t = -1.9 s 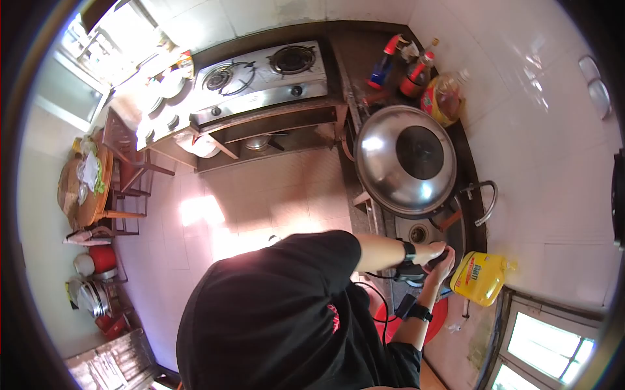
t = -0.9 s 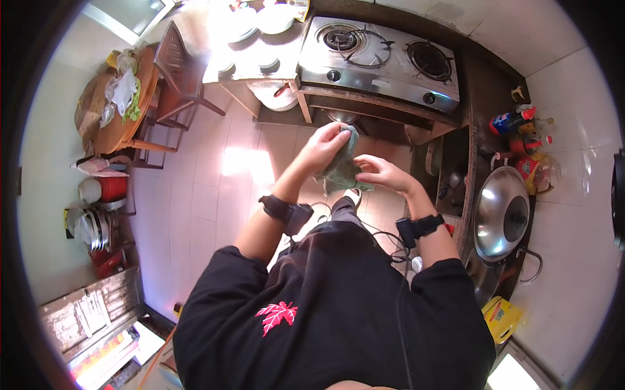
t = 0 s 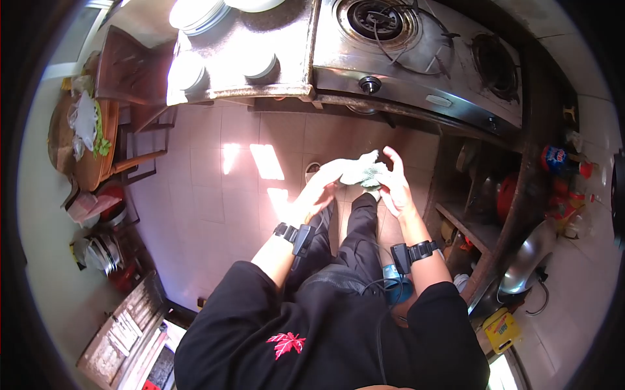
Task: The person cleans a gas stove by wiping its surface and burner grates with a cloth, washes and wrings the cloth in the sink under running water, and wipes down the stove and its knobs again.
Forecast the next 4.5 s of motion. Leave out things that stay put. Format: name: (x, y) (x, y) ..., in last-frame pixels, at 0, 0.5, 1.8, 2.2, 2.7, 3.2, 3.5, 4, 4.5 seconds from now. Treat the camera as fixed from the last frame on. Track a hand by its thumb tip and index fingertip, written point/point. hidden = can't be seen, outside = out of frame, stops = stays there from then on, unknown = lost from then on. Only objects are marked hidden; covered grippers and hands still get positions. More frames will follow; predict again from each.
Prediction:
green cleaning cloth: (362, 171) (339, 151) (346, 38) (339, 57) (332, 91) (353, 107) (459, 96) (468, 103) (470, 103)
left hand: (337, 169)/(346, 163) (318, 159)/(318, 147) (276, 155)/(291, 157) (272, 165)/(283, 168) (268, 169)/(279, 172) (289, 169)/(299, 175) (328, 172)/(335, 179) (347, 171)/(353, 177) (372, 169)/(375, 177)
right hand: (380, 173)/(381, 156) (363, 162)/(359, 157) (338, 47)/(341, 33) (337, 74)/(332, 51) (341, 102)/(327, 90) (363, 120)/(355, 105) (455, 106)/(462, 97) (456, 109)/(462, 93) (469, 115)/(467, 98)

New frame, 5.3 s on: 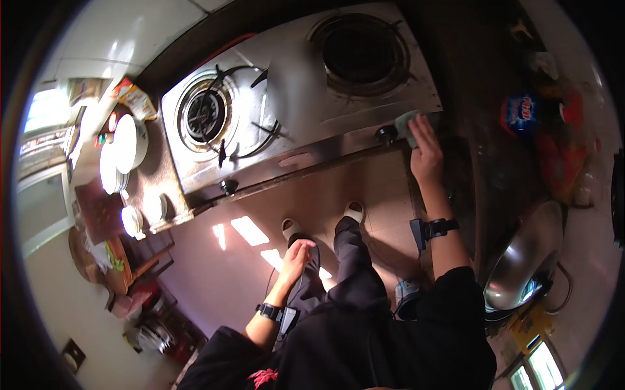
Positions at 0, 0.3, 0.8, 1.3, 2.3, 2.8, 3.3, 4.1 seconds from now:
green cleaning cloth: (410, 127) (344, 138) (322, 145) (321, 145) (258, 75) (254, 54) (257, 93) (301, 143)
black metal burner grate: (242, 112) (242, 112) (241, 111) (203, 111) (204, 114) stops
left hand: (305, 243)/(314, 245) (269, 230)/(270, 229) (223, 152)/(212, 152) (174, 143)/(173, 146) (184, 158)/(180, 157) (185, 155)/(183, 156) (174, 172)/(174, 178) (223, 236)/(226, 236)
right hand: (421, 143)/(411, 120) (353, 156)/(336, 134) (333, 163)/(313, 141) (333, 162)/(313, 141) (259, 88)/(253, 69) (254, 60)/(250, 46) (259, 106)/(252, 89) (299, 160)/(309, 142)

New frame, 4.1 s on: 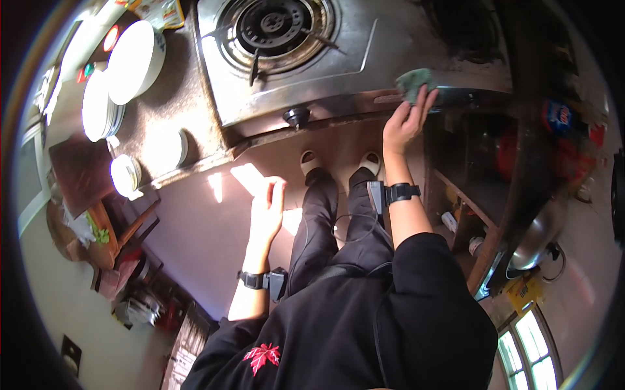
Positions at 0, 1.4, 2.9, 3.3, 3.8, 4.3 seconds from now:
green cleaning cloth: (414, 84) (301, 122) (334, 135) (484, 113) (477, 103) (479, 106)
left hand: (280, 185)/(281, 185) (262, 210)/(269, 210) (269, 210)/(274, 211) (307, 204)/(312, 207) (347, 204)/(349, 207) (357, 208)/(358, 210)
right hand: (408, 102)/(424, 86) (289, 125)/(313, 123) (341, 136)/(347, 126) (486, 116)/(492, 112) (471, 107)/(482, 103) (475, 112)/(484, 109)

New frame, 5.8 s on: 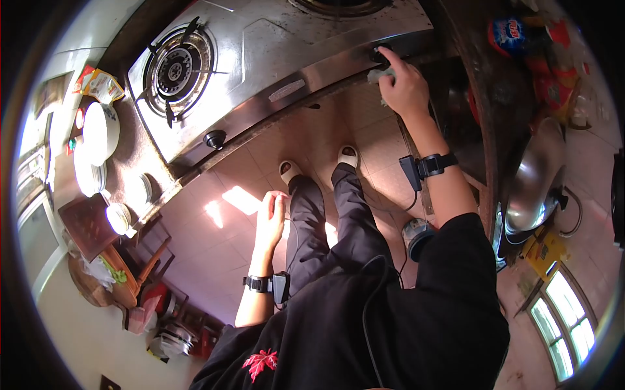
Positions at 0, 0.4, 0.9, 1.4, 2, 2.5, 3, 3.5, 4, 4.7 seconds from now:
green cleaning cloth: (381, 76) (379, 55) (382, 79) (367, 49) (263, 130) (201, 159) (199, 157) (233, 140) (356, 69) (377, 33)
left hand: (280, 197)/(285, 198) (281, 201)/(285, 202) (277, 202)/(282, 204) (278, 201)/(279, 206) (239, 181)/(239, 171) (199, 159)/(194, 161) (195, 159)/(196, 164) (227, 136)/(225, 132) (354, 69)/(345, 72) (379, 44)/(374, 33)
right hand: (391, 74)/(382, 48) (383, 55)/(383, 44) (393, 67)/(400, 71) (354, 58)/(357, 50) (268, 126)/(271, 121) (258, 153)/(253, 154) (276, 164)/(272, 165) (312, 161)/(307, 163) (383, 144)/(377, 145) (419, 91)/(419, 75)

